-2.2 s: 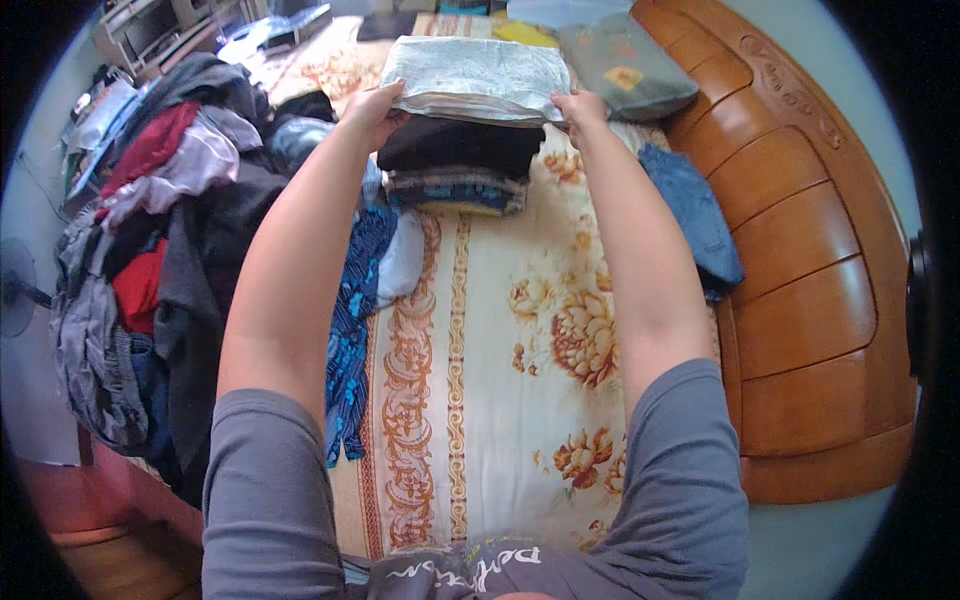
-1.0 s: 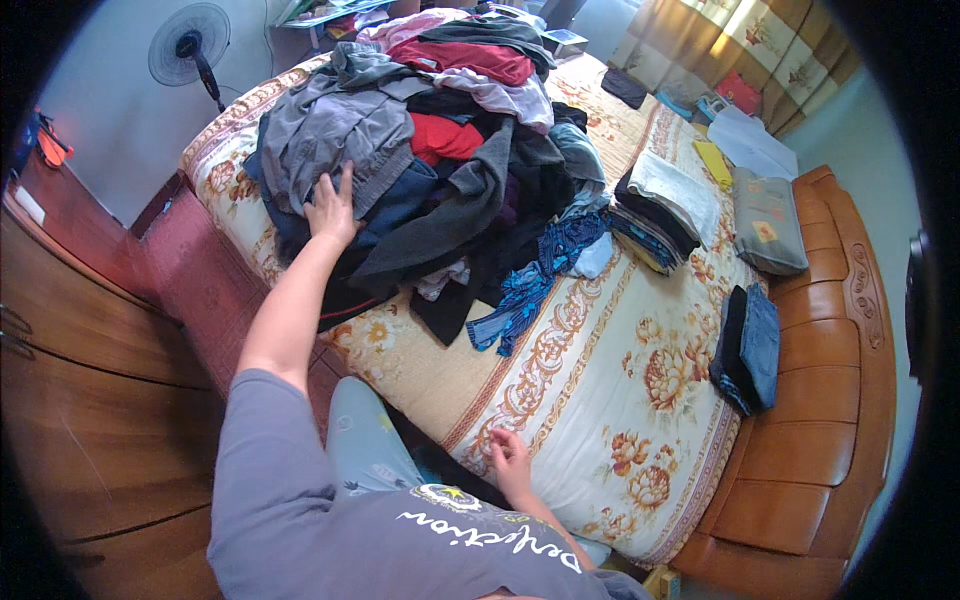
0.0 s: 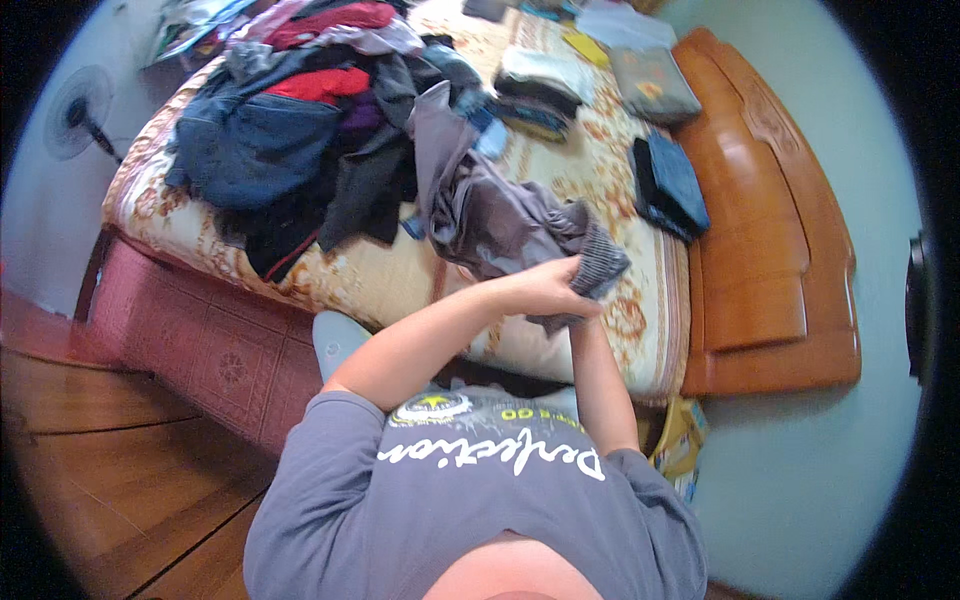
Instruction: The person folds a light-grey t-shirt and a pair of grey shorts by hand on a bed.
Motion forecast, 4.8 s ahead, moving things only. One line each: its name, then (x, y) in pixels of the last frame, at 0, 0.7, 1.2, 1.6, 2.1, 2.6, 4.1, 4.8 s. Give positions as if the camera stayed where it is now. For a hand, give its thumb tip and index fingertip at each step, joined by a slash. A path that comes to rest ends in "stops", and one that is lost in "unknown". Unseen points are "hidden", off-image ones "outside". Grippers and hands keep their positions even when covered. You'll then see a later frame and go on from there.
grey shorts: (502, 217) (532, 294) (608, 180) (664, 200) (613, 235) (630, 259) (736, 262) (585, 286)
left hand: (590, 311)/(598, 278) (565, 259)/(576, 254) outside outside (561, 77)/(588, 70) (627, 171)/(618, 167) (743, 125)/(747, 121) (470, 202)/(480, 196)
right hand: (581, 256)/(570, 239) (546, 269)/(577, 216) (785, 179)/(774, 162) (835, 186)/(824, 177) (756, 192)/(754, 191) (772, 218)/(756, 214) (836, 318)/(832, 305) (505, 325)/(500, 310)

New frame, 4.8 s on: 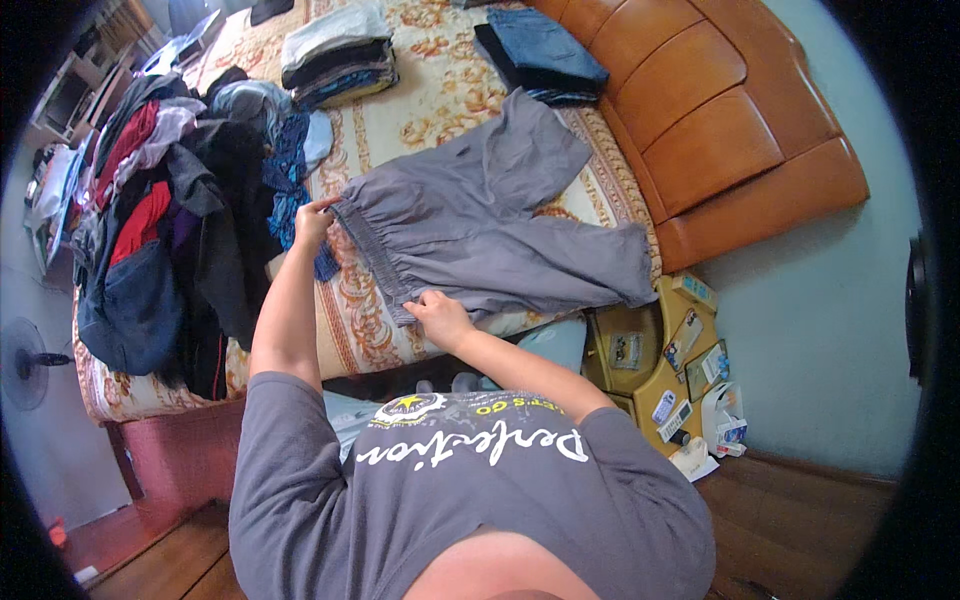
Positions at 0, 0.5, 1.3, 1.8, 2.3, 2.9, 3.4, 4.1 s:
grey shorts: (477, 228) (454, 247) (445, 260) stops
left hand: (325, 211)/(332, 198) (366, 283)/(356, 274) (323, 256)/(315, 234) (307, 237)/(297, 231) (333, 246)/(325, 222) (331, 253)/(321, 229) (333, 244)/(326, 220) (379, 254)/(377, 222)
right hand: (417, 319)/(404, 307) (374, 351)/(355, 336) (554, 175)/(564, 171) (584, 212)/(585, 209) (573, 207)/(582, 205) (520, 126)/(527, 122) (559, 211)/(570, 185) (563, 199)/(574, 194)

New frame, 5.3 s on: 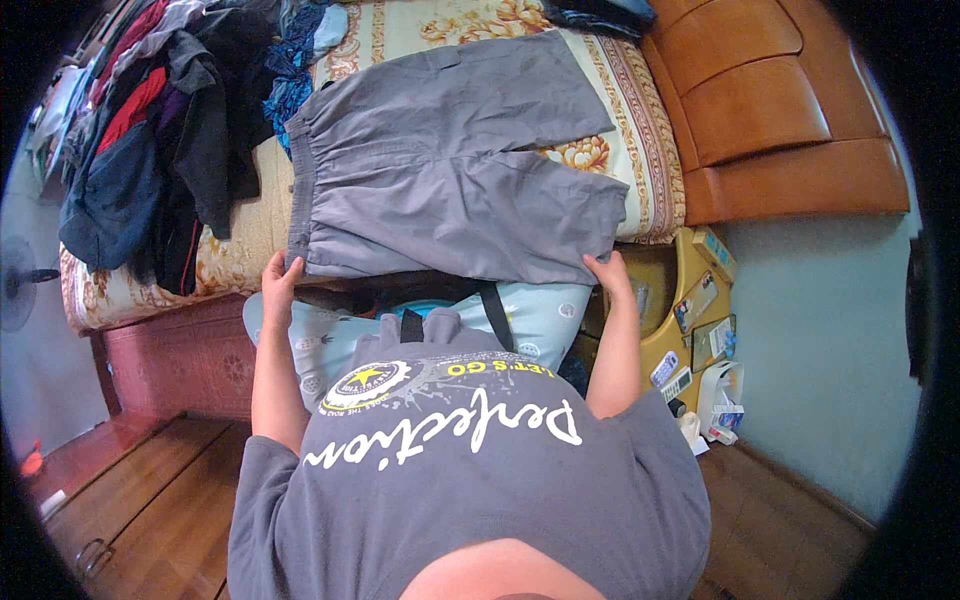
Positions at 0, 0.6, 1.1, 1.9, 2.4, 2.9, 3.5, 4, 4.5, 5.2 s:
grey shorts: (450, 162) (454, 158) (454, 164) (464, 176) (468, 186) (468, 181) (466, 120) (448, 117) (412, 136) (409, 174)
left hand: (300, 260)/(300, 252) (279, 227)/(279, 230) (274, 231)/(270, 226) (295, 277)/(301, 237) (292, 262)/(306, 248) (291, 265)/(308, 248) (276, 153)/(275, 151) (292, 153)/(276, 161) (246, 180)/(246, 177) (273, 148)/(281, 131)
right hand: (584, 258)/(598, 253) (643, 174)/(637, 173) (582, 254)/(596, 231) (605, 296)/(604, 286) (618, 301)/(636, 285) (596, 323)/(591, 309) (645, 110)/(641, 103) (579, 98)/(600, 91) (576, 166)/(584, 167) (536, 118)/(537, 111)

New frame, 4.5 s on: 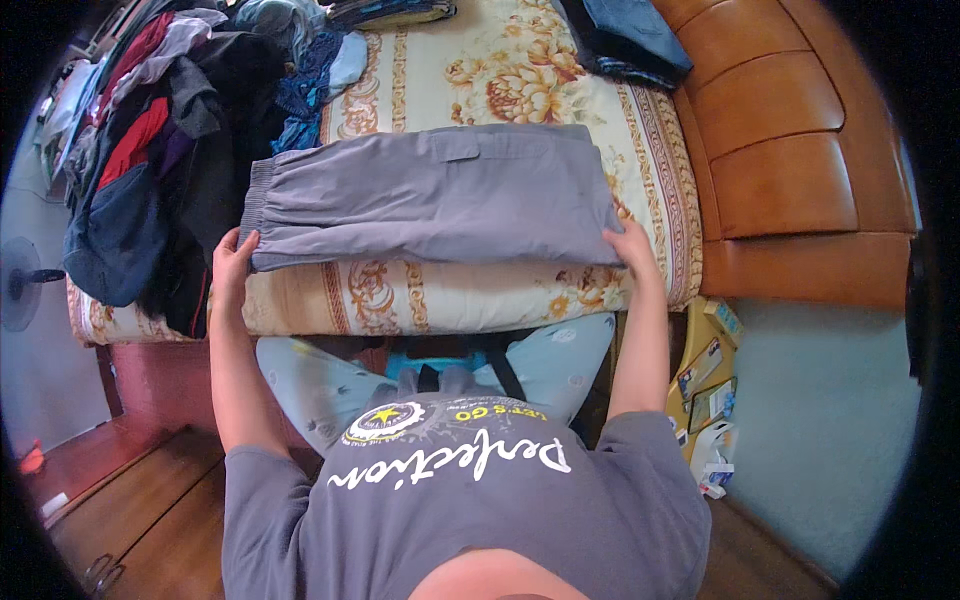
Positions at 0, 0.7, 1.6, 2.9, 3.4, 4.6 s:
grey shorts: (435, 198) (429, 236) (431, 226) (456, 229) (477, 239) (417, 228)
left hand: (259, 233)/(259, 227) (287, 197)/(296, 179) (402, 154)/(398, 140) (482, 208)/(477, 178) (558, 156)/(556, 150) (320, 260)/(304, 233)
right hand: (600, 232)/(606, 230) (563, 178)/(565, 169) (590, 217)/(602, 214) (570, 285)/(583, 275) (582, 271)/(588, 284) (507, 281)/(529, 244)

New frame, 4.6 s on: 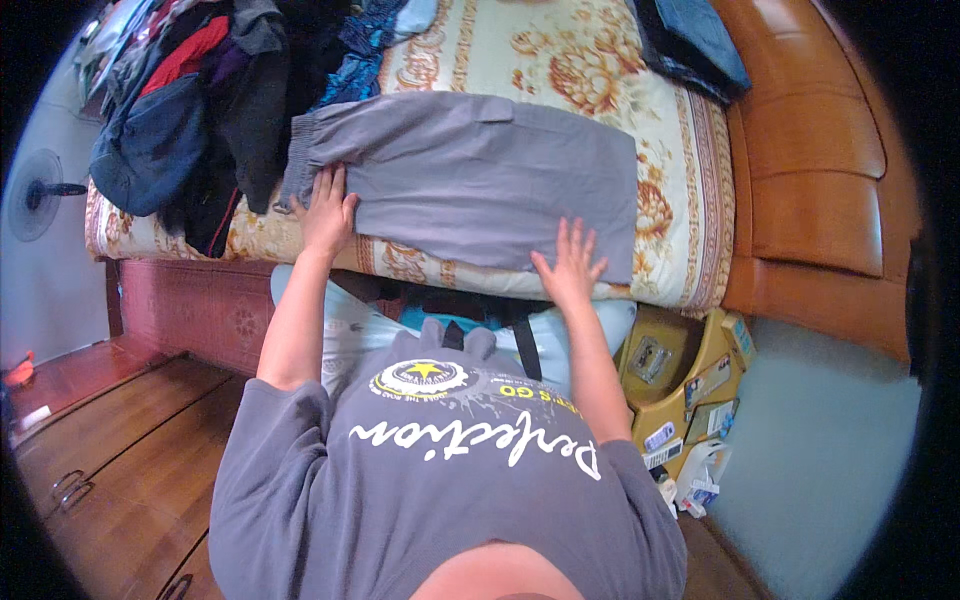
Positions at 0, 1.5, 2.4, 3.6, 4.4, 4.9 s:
grey shorts: (462, 180) (462, 179) (470, 177) (443, 175) (460, 181) (473, 180)
left hand: (357, 195)/(346, 165) (338, 130)/(342, 113) (319, 221)/(342, 193) (358, 181)/(351, 150) (381, 165)/(367, 136) (430, 138)/(421, 108)
right hand: (540, 251)/(568, 219) (623, 147)/(623, 136) (623, 259)/(621, 256) (465, 256)/(464, 245) unknown

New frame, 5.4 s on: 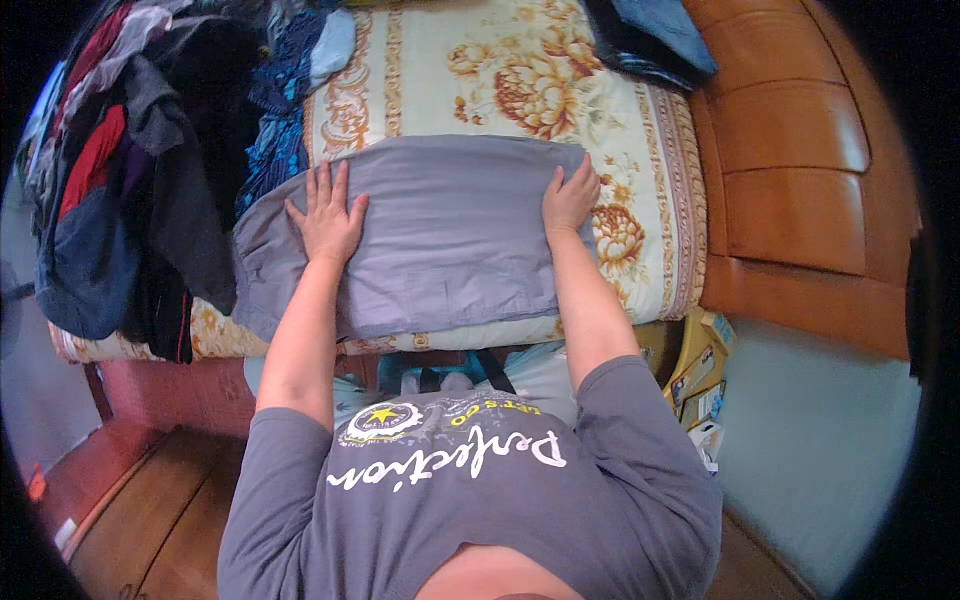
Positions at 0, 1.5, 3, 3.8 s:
grey shorts: (427, 237) (412, 242) (408, 238) (396, 242)
left hand: (363, 197)/(344, 163) (341, 229)/(320, 192) (372, 219)/(339, 187) (397, 325)/(391, 307)
right hand: (560, 168)/(589, 156) (516, 184)/(532, 160) (416, 118)/(417, 116) (408, 134)/(417, 113)

